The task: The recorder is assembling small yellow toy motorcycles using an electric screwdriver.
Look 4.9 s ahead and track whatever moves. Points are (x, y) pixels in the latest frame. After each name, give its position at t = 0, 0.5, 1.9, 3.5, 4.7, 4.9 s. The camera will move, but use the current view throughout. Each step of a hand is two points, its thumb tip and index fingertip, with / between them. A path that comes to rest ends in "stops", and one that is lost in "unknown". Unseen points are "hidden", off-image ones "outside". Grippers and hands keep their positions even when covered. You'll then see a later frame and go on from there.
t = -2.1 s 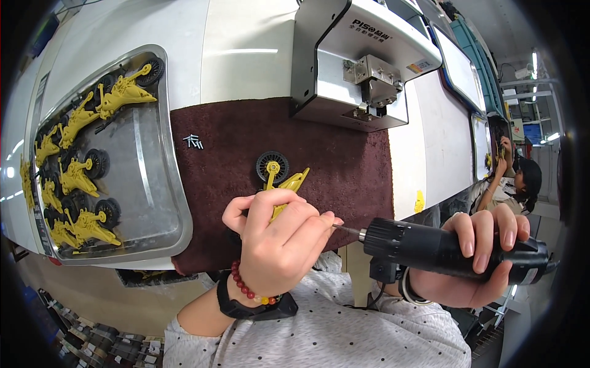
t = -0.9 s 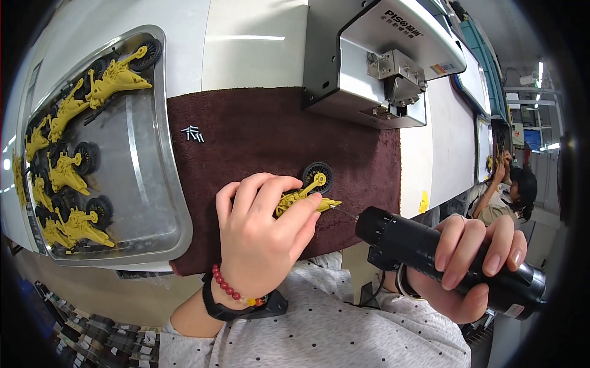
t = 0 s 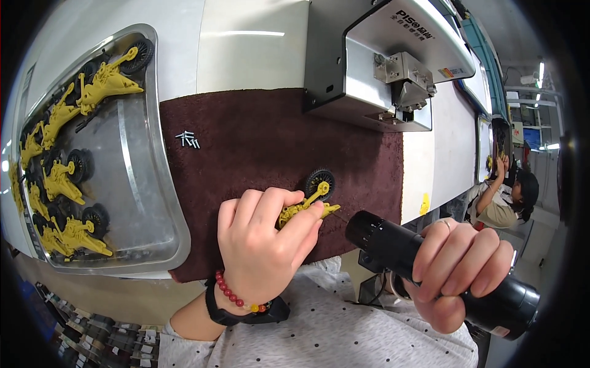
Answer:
yellow toy motorcycle: (295, 209) (293, 203) (193, 302) hidden hidden hidden
black electric screwdriver: (438, 269) (465, 276) (408, 164) (420, 149) stops
left hand: (308, 222)/(315, 208) (305, 219)/(310, 206) (167, 310)/(194, 263) (148, 288)/(157, 271) (371, 282)/(380, 278) (369, 283)/(376, 279)
right hand: (440, 308)/(479, 284) (462, 311)/(504, 272) (419, 156)/(418, 141) unknown

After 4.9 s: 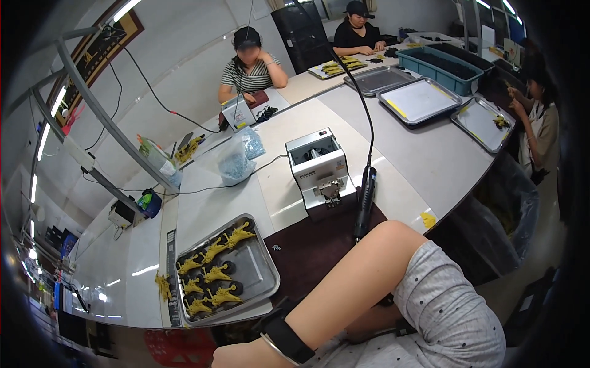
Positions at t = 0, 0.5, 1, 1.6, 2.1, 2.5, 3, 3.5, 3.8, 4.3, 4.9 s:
small silver magnet: hidden hidden hidden (340, 191) (341, 193) (344, 195) (345, 194) (359, 181) (343, 223) (334, 252) (331, 196)
small dark metal piece: hidden hidden hidden hidden hidden hidden hidden hidden hidden (323, 248) (307, 254)
left hand: (446, 306)/(455, 301) (443, 311)/(449, 310) (442, 316)/(445, 319) (338, 277)/(348, 275) (319, 263)/(326, 262) (313, 261)/(319, 261) (307, 262)/(314, 262) (305, 263)/(312, 263) (314, 250)/(324, 247) (319, 250)/(332, 239) (305, 256)/(311, 252)
right hand: outside outside (326, 229)/(320, 217) (339, 195)/(339, 185) (339, 194)/(340, 187) (342, 193)/(342, 185) (342, 194)/(342, 183) (347, 181)/(348, 172) (332, 223)/(330, 210) (324, 251)/(322, 241) (329, 196)/(324, 189)

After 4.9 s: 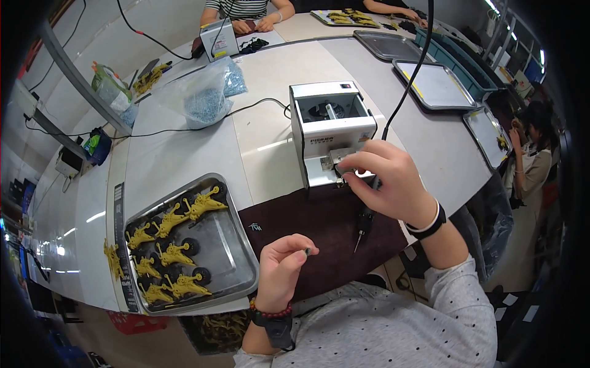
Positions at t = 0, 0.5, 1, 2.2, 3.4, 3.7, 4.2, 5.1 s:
metal tray of yellow toy motorcycles: (190, 246) (190, 246) (190, 246) (190, 246) (184, 243) (171, 243) (172, 244) (179, 241)
small silver magnet: (340, 171) hidden hidden (340, 243) (300, 239) stops
small dark metal piece: (307, 251) (303, 253) (306, 251) (294, 252) hidden hidden (211, 271) (218, 270)
left hand: (304, 254)/(311, 248) (298, 256)/(305, 250) (299, 255)/(305, 248) (289, 255)/(292, 248) (242, 285)/(206, 265) (224, 296)/(175, 276) (224, 298)/(175, 279) (230, 297)/(182, 280)
right hand: (350, 178)/(347, 168) (330, 173)/(337, 172) (333, 167)/(336, 166) (349, 246)/(349, 240) (268, 280)/(255, 264) (222, 269)/(213, 255) (217, 274)/(211, 267) (222, 276)/(221, 269)

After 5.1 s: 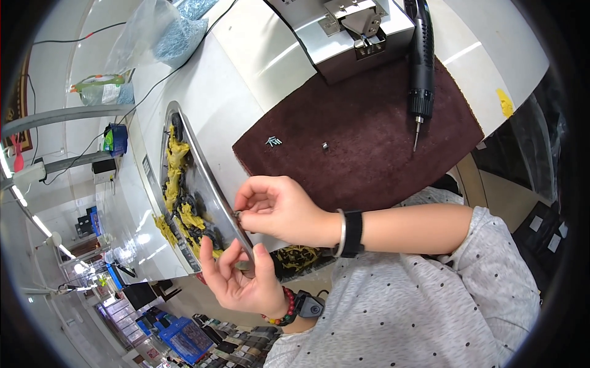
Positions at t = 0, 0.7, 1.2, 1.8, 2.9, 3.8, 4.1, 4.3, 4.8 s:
metal tray of yellow toy motorcycles: (198, 191) (199, 191) (201, 189) (218, 185) stops
maroon cloth mat: (355, 140) (355, 140) (355, 140) (355, 140) (355, 140) (363, 140) (360, 133) (355, 127) (356, 126)
small silver magnet: (325, 146) (325, 146) (325, 146) (325, 146) (339, 162) (353, 164) stops
small dark metal piece: (237, 214) (245, 222) (251, 227) hidden hidden hidden hidden hidden hidden
left hand: (257, 245)/(199, 241) (258, 238)/(204, 235) (263, 237)/(210, 231) (303, 205)/(280, 192) (344, 166)/(335, 161) (360, 233)/(351, 203) (342, 213)/(339, 194) (339, 173)/(338, 159) (361, 172)/(354, 164)
right hand: (242, 221)/(239, 212) (246, 227)/(241, 228) (250, 224)/(250, 224) (376, 195)/(368, 173) (393, 204)/(396, 201) (397, 212)/(379, 205) (392, 196)/(374, 177) (389, 185)/(376, 171) (396, 187)/(391, 182)

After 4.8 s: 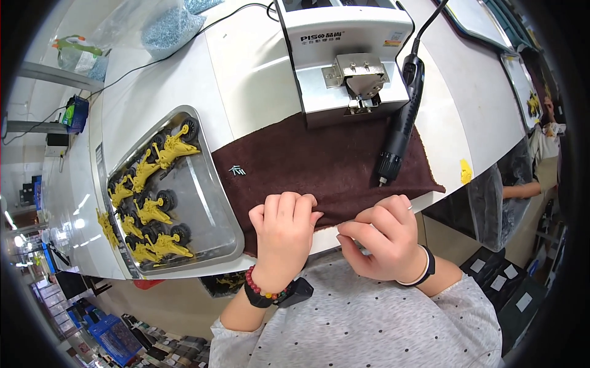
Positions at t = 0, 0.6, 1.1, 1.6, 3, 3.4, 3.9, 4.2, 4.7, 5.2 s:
maroon cloth mat: (323, 172) (324, 174) (325, 181) (325, 180) (328, 183) stops
small silver magnet: (312, 206) (312, 206) (312, 206) (320, 240) (317, 242) (320, 252) (325, 256) (329, 253) (328, 247) (346, 216)
left hand: (317, 213)/(312, 205) (314, 221)/(311, 219) (307, 243)/(301, 247) (313, 248)/(310, 239) (315, 244)/(312, 239) (321, 253)/(314, 247) (326, 258)/(320, 253) (327, 255)/(323, 250) (327, 247)/(325, 242) (341, 223)/(342, 216)
right hand: (349, 234)/(348, 231) (338, 221)/(327, 192) (347, 249)/(346, 245) (341, 254)/(336, 244) (341, 246)/(338, 241) (331, 255)/(329, 243) (334, 262)/(330, 253) (337, 253)/(339, 248) (383, 226)/(383, 213) (392, 236)/(396, 230)

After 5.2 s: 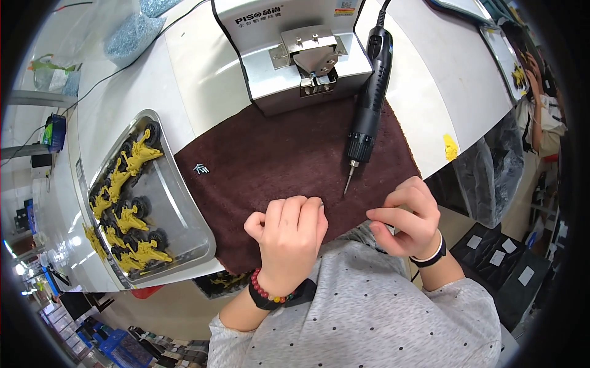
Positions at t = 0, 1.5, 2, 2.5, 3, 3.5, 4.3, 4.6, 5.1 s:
small silver magnet: (322, 204) hidden hidden hidden (268, 276) (313, 262) (325, 263) (330, 262) (249, 125)
left hand: (317, 212)/(316, 204) (266, 228)/(267, 217) (242, 260)/(243, 252) (248, 237)/(247, 226) (265, 279)/(259, 269) (310, 272)/(295, 250) (318, 268)/(313, 263) (322, 269)/(317, 263) (245, 141)/(240, 132)
right hand: (374, 222)/(377, 215) (368, 200)/(371, 200) (364, 198)/(373, 201) unknown

